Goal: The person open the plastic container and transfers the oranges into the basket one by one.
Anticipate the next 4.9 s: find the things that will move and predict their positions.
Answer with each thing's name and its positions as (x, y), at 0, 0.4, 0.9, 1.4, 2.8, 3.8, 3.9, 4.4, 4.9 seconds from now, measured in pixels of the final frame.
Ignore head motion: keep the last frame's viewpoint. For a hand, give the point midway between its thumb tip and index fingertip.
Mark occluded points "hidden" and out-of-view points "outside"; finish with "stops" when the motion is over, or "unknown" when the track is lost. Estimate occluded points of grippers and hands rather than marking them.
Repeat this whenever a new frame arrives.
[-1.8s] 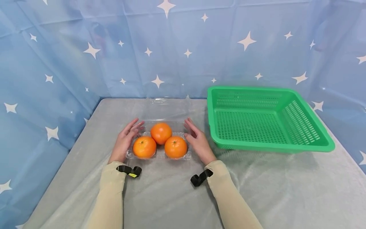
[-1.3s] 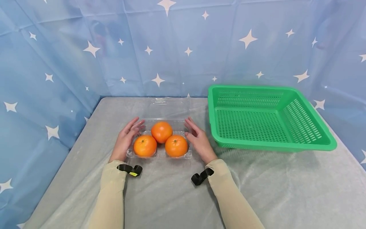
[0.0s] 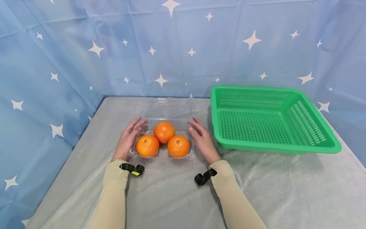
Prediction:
right hand: (193, 125) (196, 123) (190, 125) (184, 130) (183, 143) (182, 147) (181, 147) (179, 144) (177, 143)

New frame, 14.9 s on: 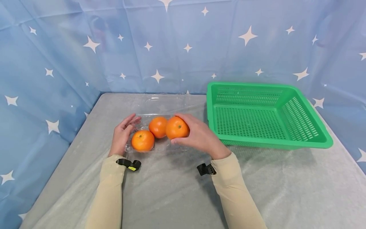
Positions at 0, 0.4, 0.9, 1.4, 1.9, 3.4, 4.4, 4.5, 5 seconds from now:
orange: (178, 128) (178, 129) (178, 129) (179, 129) (184, 127) (210, 109) (225, 108) (227, 107) (240, 105)
right hand: (177, 128) (179, 130) (179, 128) (178, 130) (184, 129) (213, 112) (225, 109) (228, 108) (241, 106)

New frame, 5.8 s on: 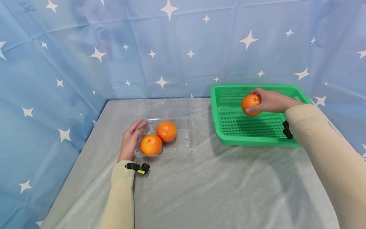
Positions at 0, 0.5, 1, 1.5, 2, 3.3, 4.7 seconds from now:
orange: (252, 105) (253, 103) (256, 102) (259, 104) (257, 105) (261, 110) (260, 109)
right hand: (254, 103) (255, 101) (259, 99) (262, 101) (259, 102) (263, 107) (265, 106)

